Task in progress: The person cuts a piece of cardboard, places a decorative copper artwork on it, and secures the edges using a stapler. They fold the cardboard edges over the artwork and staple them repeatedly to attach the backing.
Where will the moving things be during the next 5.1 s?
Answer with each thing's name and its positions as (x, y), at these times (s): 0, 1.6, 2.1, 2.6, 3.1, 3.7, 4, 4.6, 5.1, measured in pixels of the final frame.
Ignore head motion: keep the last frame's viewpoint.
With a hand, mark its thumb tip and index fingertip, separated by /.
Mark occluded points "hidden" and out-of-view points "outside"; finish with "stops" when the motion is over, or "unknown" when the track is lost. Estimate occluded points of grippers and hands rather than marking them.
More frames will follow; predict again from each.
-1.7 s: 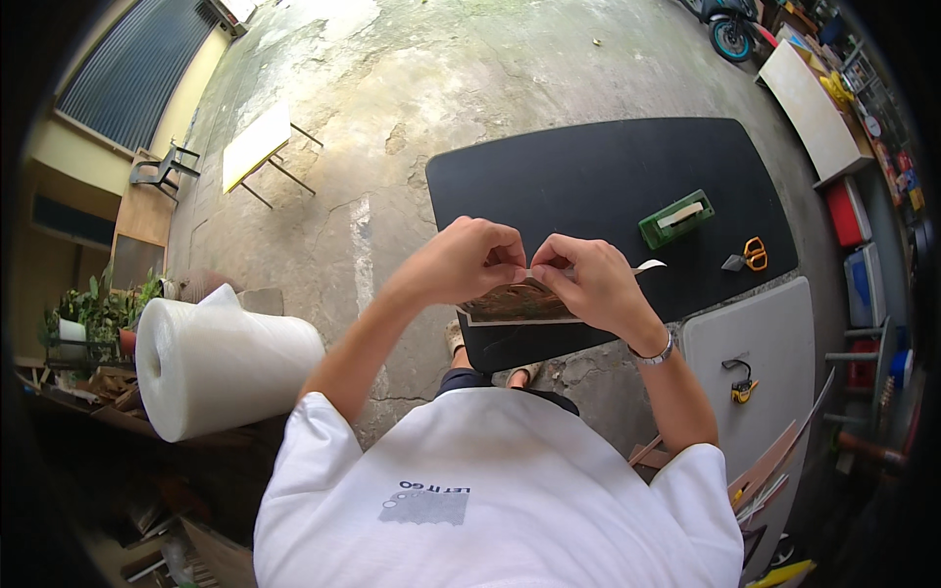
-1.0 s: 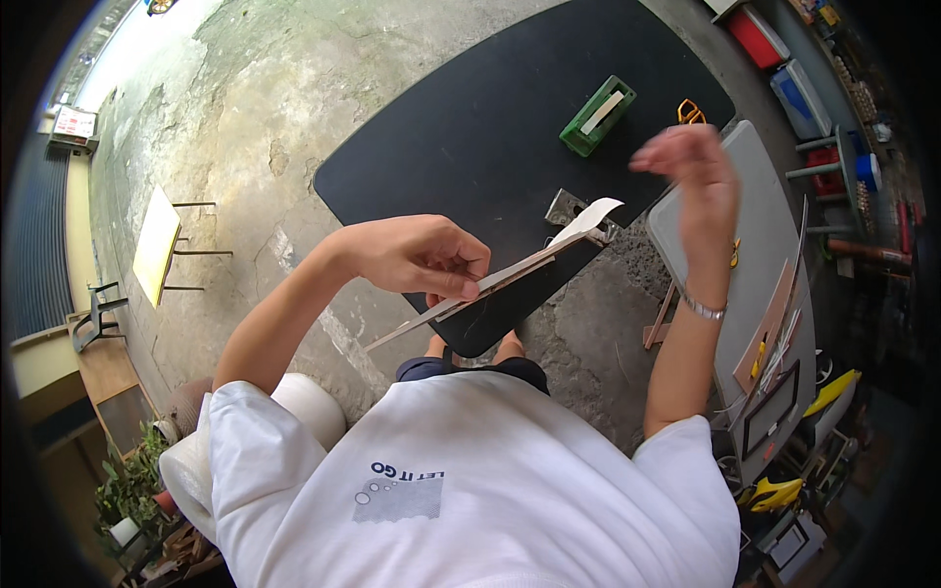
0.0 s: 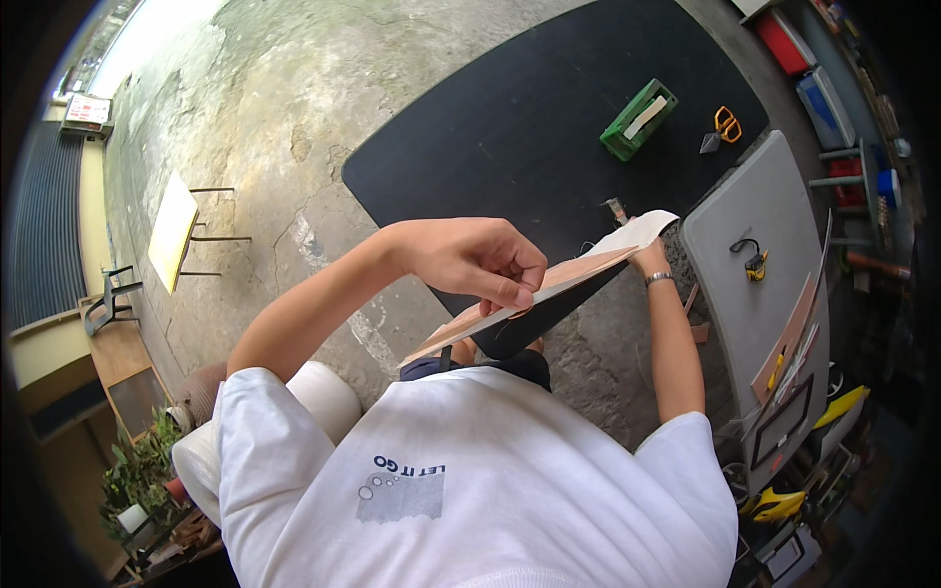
copper artwork on backing board: (541, 288) (527, 310) (526, 315) (546, 288) (469, 213) (473, 236) (494, 221) (493, 279) (500, 275)
silver metal staple gun: (617, 213) (584, 391) (583, 392) (660, 357) (621, 218) (632, 218) stops
left hand: (537, 303)/(512, 308) (557, 340)/(540, 340) (557, 346)/(540, 343) (560, 314)/(538, 290) (386, 197)/(383, 196) (355, 313)/(356, 298) (439, 302)/(444, 287) (467, 248)/(472, 229) (472, 234)/(475, 229)
right hand: (624, 233)/(631, 232) (560, 421)/(593, 428) (562, 414)/(591, 429) (668, 342)/(652, 364) (600, 229)/(619, 222) (601, 213)/(596, 214) (588, 175)/(585, 173) (502, 225)/(502, 225) (507, 223)/(507, 226)

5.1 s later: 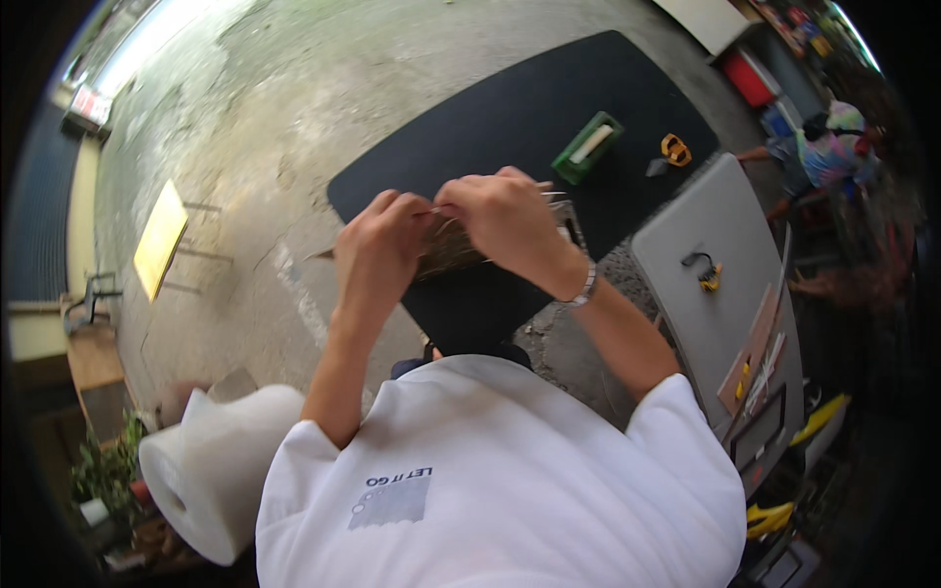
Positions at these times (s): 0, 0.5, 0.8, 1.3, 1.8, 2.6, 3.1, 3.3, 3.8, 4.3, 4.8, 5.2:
copper artwork on backing board: (445, 247) (447, 248) (444, 249) (435, 250) (439, 248) (429, 259) (446, 240) (436, 237) (443, 247) (446, 257) (444, 277) (441, 280)
silver metal staple gun: (568, 225) (568, 225) (568, 225) hidden hidden hidden (566, 227) (565, 227) (564, 251) (569, 274) (508, 352) (511, 351)
left hand: (424, 213)/(426, 208) (435, 203)/(431, 203) (431, 210)/(425, 204) (430, 209)/(420, 206) (429, 207)/(425, 203) (450, 220)/(442, 212) (448, 219)/(415, 223) (442, 221)/(410, 226) (451, 239)/(424, 245) (461, 252)/(433, 257) (473, 280)/(449, 282) (478, 286)/(454, 286)
right hand: (452, 206)/(451, 209) (453, 197)/(456, 197) (449, 200)/(452, 197) (442, 200)/(448, 199) (455, 197)/(458, 197) (455, 207)/(461, 208) (551, 245)/(570, 234) (555, 249)/(570, 235) (558, 260)/(567, 269) (553, 267)/(563, 279) (472, 365)/(505, 382) (471, 358)/(507, 378)

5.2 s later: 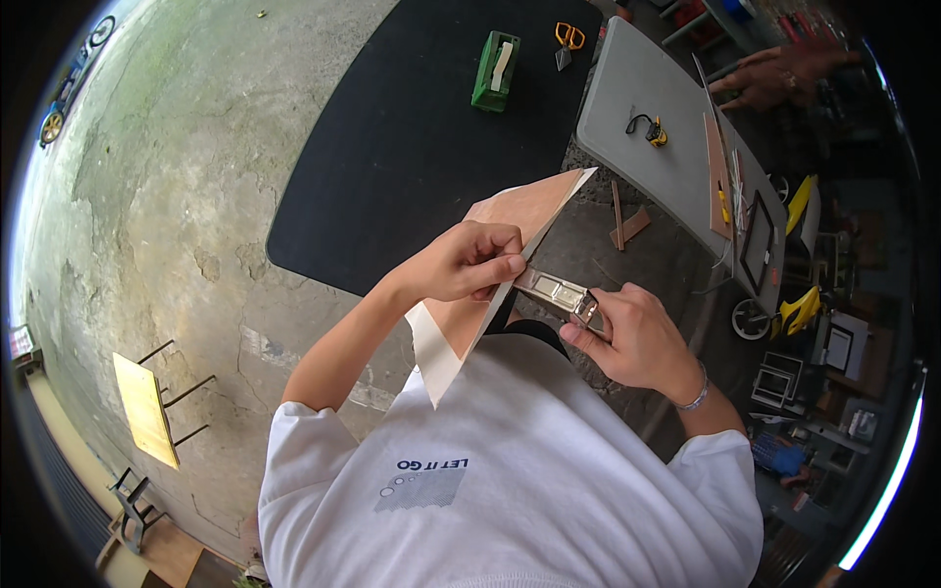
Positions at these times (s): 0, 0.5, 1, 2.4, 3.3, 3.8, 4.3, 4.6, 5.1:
copper artwork on backing board: (482, 276) (470, 268) (407, 227) (451, 260) (449, 267) (444, 270) (419, 278) (432, 290) (425, 292)
silver metal staple gun: (565, 298) (605, 248) (522, 210) hidden hidden (571, 149) (499, 166) (501, 198) (507, 202)
left hand: (524, 262)/(496, 275) (502, 244)/(481, 257) (388, 184)/(372, 182) (427, 205)/(420, 201) (442, 198)/(429, 207) (465, 192)/(432, 213) (478, 180)/(448, 212) (497, 198)/(473, 228) (492, 206)/(466, 234)
right hand: (562, 331)/(597, 327) (598, 279)/(609, 296) (518, 224)/(534, 219) (449, 173)/(444, 174) (447, 174)/(446, 180) (446, 139)/(448, 149) (510, 185)/(510, 171) (506, 209)/(518, 210) (508, 214)/(524, 214)

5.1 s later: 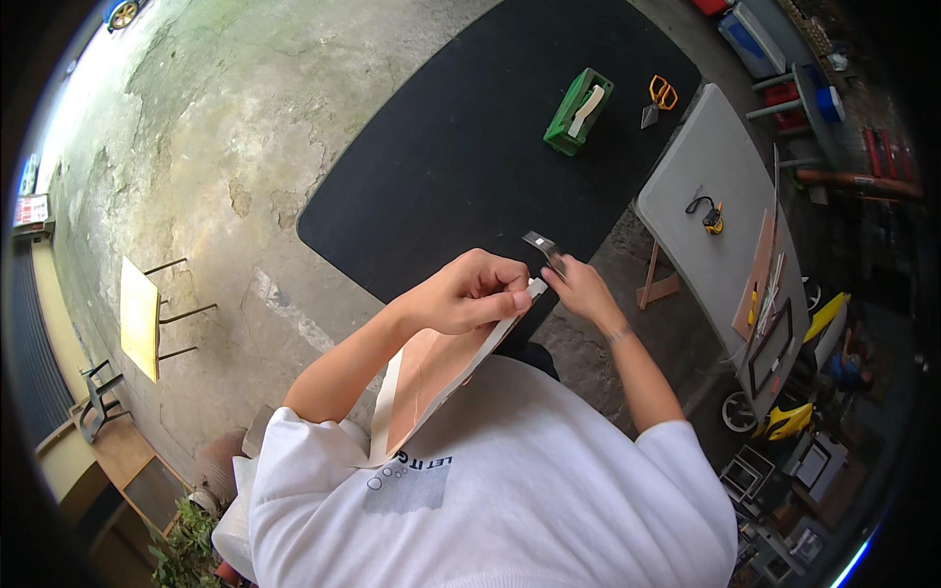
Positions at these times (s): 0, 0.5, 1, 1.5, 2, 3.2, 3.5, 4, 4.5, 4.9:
copper artwork on backing board: (438, 360) (442, 363) (440, 365) (423, 334) (380, 315) (503, 301) (495, 307) (500, 314) (503, 322) (507, 330)
silver metal staple gun: (548, 256) (584, 336) (589, 336) (598, 242) (554, 212) (568, 246) stops
left hand: (529, 300)/(495, 313) (533, 302)/(507, 313) (538, 303)/(507, 312) (504, 257)/(474, 274) (332, 293)/(310, 300) (437, 374)/(379, 393) (424, 364)/(416, 373) (429, 387)/(423, 391) (427, 385)/(426, 390) (418, 395)/(419, 392)
right hand: (545, 271)/(561, 274) (573, 375)/(601, 363) (575, 366)/(609, 366) (588, 256)/(599, 264) (538, 228)/(556, 213) (447, 289)/(456, 286) (447, 312)/(449, 309) (451, 356)/(451, 357) (454, 356)/(462, 359) (457, 360)/(464, 364)

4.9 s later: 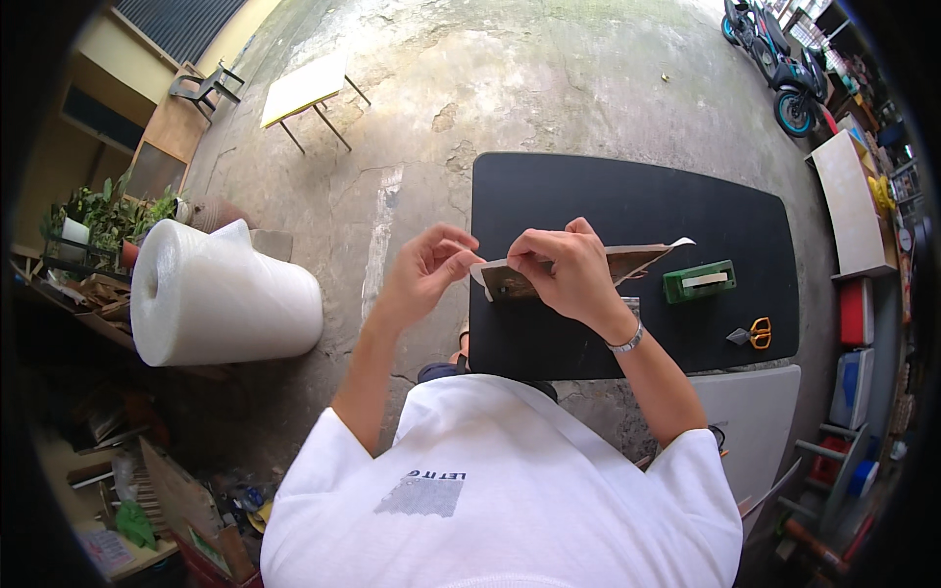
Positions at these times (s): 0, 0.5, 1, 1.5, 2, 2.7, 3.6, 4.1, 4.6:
copper artwork on backing board: (566, 273) (581, 262) (577, 261) (571, 258) (577, 257) (560, 249) (561, 233) (559, 223) (572, 242)
silver metal staple gun: (631, 309) (631, 309) (631, 309) (619, 330) (600, 346) (516, 355) (600, 371) (581, 361) (581, 336)
left hand: (474, 252)/(473, 256) (490, 271)/(484, 270) (491, 273)/(469, 272) (490, 270)/(467, 271) (494, 273)/(476, 277) (497, 277)/(479, 282) (495, 258)/(481, 261) (545, 217)/(530, 214) (551, 218)/(539, 212)
right hand: (520, 259)/(523, 264) (517, 260)/(523, 263) (701, 279)/(691, 283) (604, 342)/(619, 343) (588, 349)/(592, 364) (481, 352)/(508, 364) (587, 343)/(576, 368) (567, 359)/(570, 374) (577, 344)/(585, 350)

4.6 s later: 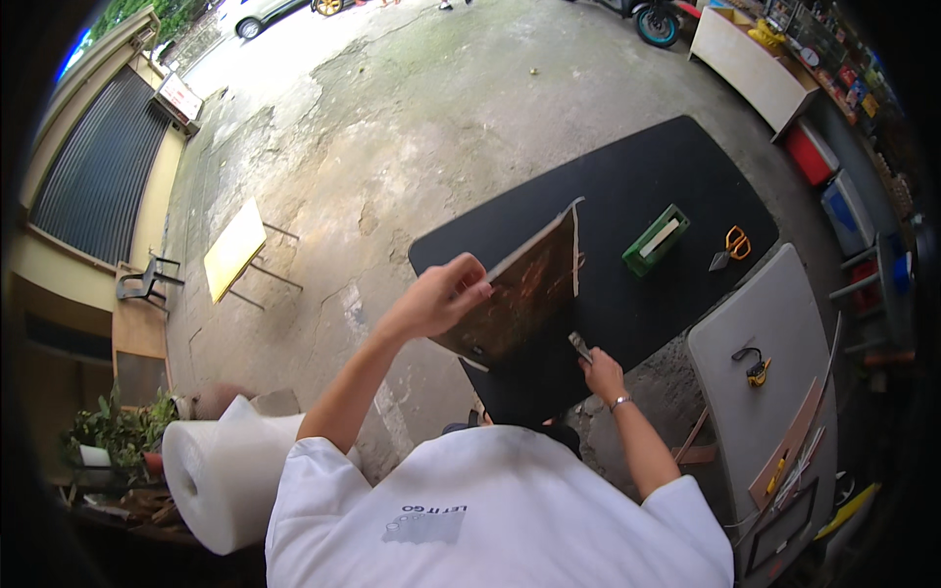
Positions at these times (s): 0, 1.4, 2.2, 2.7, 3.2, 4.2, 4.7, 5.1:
copper artwork on backing board: (518, 294) (526, 332) (526, 334) (536, 332) (526, 332) (512, 331) (523, 326) (521, 323)
silver metal staple gun: (582, 350) (597, 347) (597, 347) (597, 347) (597, 347) (622, 355) (638, 359) (600, 352)
left hand: (488, 285)/(476, 285) (487, 349)/(481, 336) (528, 294)/(523, 296) (531, 297)/(525, 299) (540, 303)/(522, 306) (566, 328)/(557, 334) (572, 334)/(561, 341) (562, 321)/(552, 332)
right hand: (581, 360)/(592, 360) (547, 293)/(541, 288) (545, 284)/(543, 282) (548, 284)/(546, 283) (593, 264)/(602, 264) (590, 365)/(595, 359) (616, 389)/(628, 375) (626, 396)/(625, 368)

